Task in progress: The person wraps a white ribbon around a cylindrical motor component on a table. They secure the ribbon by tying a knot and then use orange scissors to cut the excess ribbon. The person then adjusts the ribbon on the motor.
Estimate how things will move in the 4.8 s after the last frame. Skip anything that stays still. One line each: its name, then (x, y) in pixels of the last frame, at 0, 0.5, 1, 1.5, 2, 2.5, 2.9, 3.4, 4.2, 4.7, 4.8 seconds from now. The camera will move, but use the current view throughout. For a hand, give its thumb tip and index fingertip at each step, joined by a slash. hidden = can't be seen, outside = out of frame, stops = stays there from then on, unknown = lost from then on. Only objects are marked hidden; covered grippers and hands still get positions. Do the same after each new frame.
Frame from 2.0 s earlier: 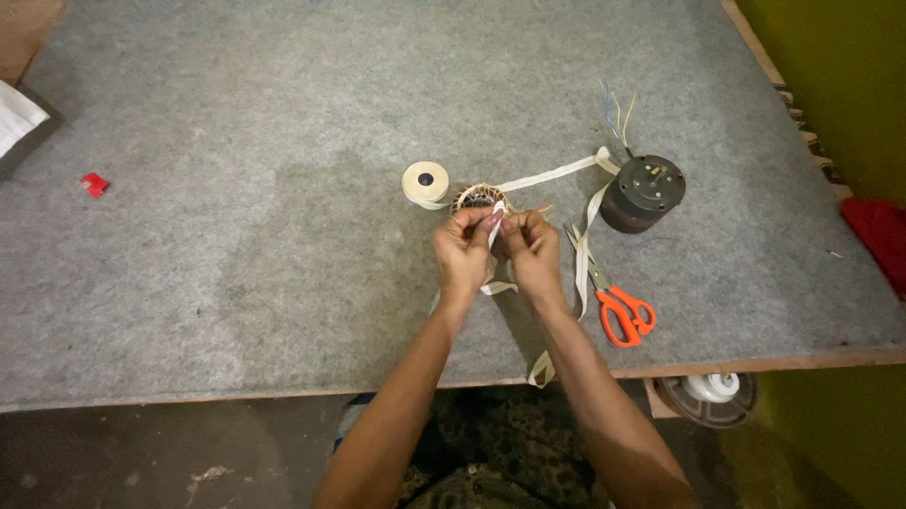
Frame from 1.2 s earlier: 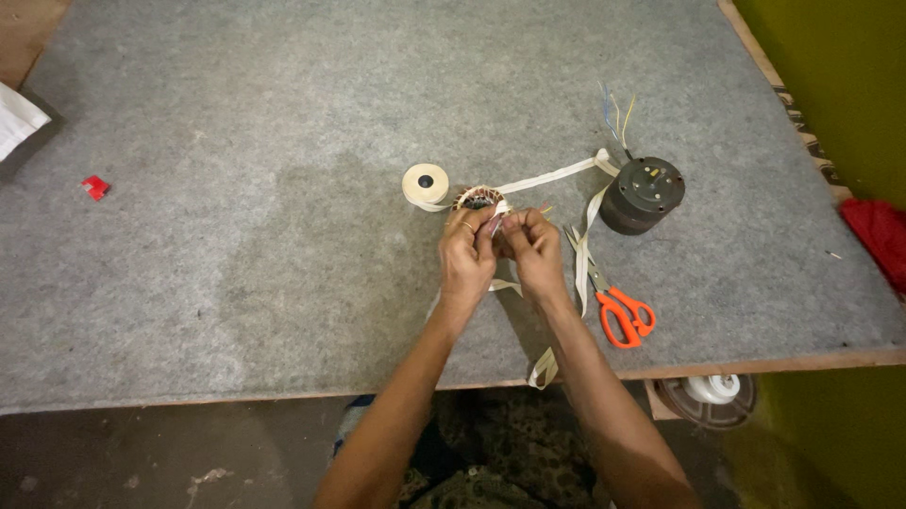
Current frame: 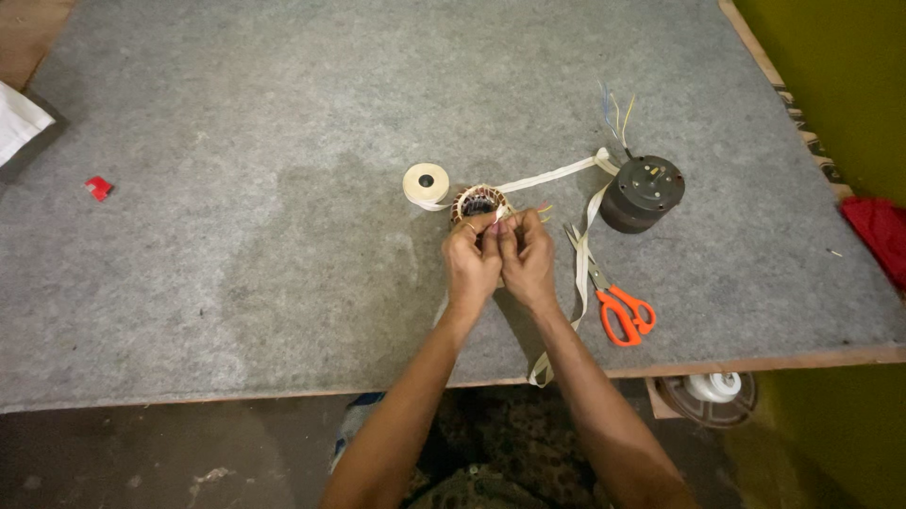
white ribbon strip: (500, 284) (501, 286) (506, 286) (585, 267) (491, 280) stops
left hand: (489, 227)/(492, 217) (490, 232)/(494, 218) (489, 238)/(496, 215) (558, 286)/(554, 266) (607, 336)/(602, 305) (616, 321)/(606, 287) (606, 317)/(594, 280) (487, 190)/(472, 182) (475, 190)/(466, 182) stops
right hand: (502, 225)/(506, 233) (504, 223)/(506, 231) (505, 215)/(505, 220) (483, 204)/(489, 207) (478, 205)/(484, 203) (477, 209)/(481, 204) (479, 204)/(485, 201) (488, 194)/(495, 193) (484, 199)/(490, 197) stops

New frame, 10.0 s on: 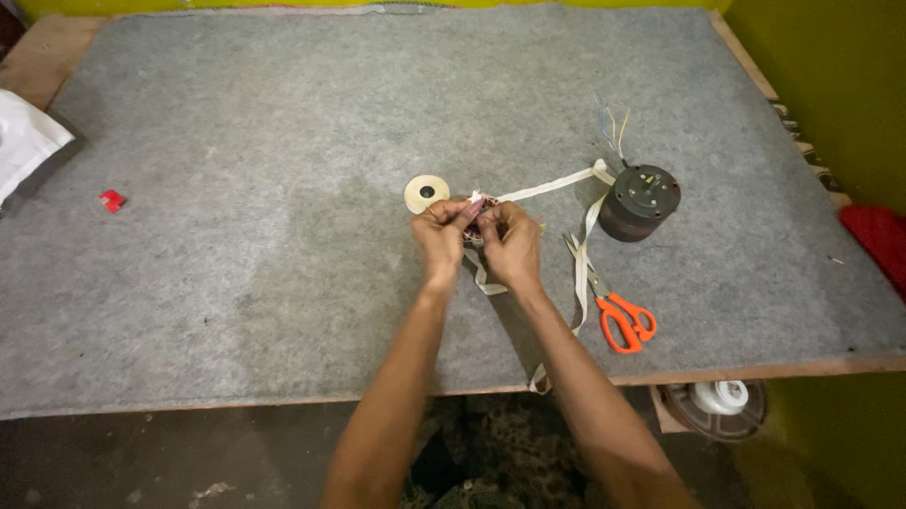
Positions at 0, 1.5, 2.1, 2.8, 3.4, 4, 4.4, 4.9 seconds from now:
right hand: (483, 218)/(486, 223) (486, 208)/(479, 205) (482, 210)/(477, 203) (485, 201)/(482, 208) (483, 200)/(480, 206) (478, 213)/(479, 195) (481, 207)/(480, 199) (481, 205)/(484, 205)

